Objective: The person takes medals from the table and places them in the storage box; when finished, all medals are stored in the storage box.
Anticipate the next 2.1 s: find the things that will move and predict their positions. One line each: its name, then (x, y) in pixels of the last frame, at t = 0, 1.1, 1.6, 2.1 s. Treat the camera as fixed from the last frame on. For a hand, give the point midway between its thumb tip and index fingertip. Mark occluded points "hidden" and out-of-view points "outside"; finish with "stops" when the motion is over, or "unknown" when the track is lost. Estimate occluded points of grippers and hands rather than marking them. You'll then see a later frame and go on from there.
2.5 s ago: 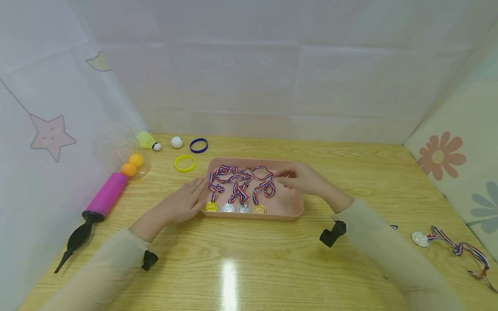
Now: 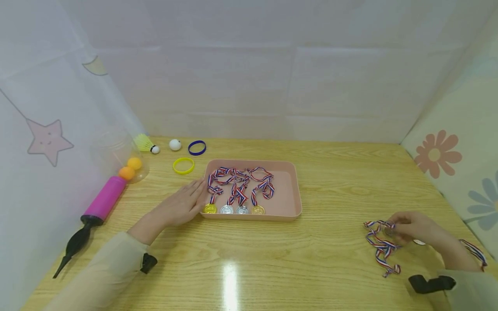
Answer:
silver medal with striped ribbon: (392, 233) (380, 196) (366, 162) hidden
right hand: (383, 228) (368, 189) (357, 154) unknown

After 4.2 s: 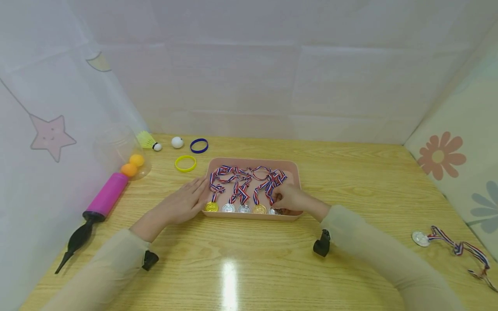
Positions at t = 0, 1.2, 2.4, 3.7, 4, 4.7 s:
silver medal with striped ribbon: (421, 238) (421, 238) hidden hidden (429, 218) (412, 181)
right hand: (267, 206) (328, 183) (413, 234) unknown

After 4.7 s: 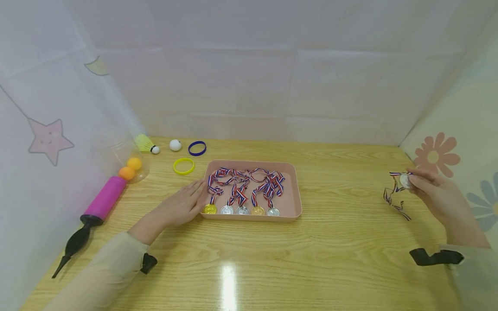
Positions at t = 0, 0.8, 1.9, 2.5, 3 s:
silver medal with striped ribbon: (407, 181) (371, 157) (297, 153) (294, 180) hidden
right hand: (403, 174) (363, 149) (289, 146) (285, 173) unknown

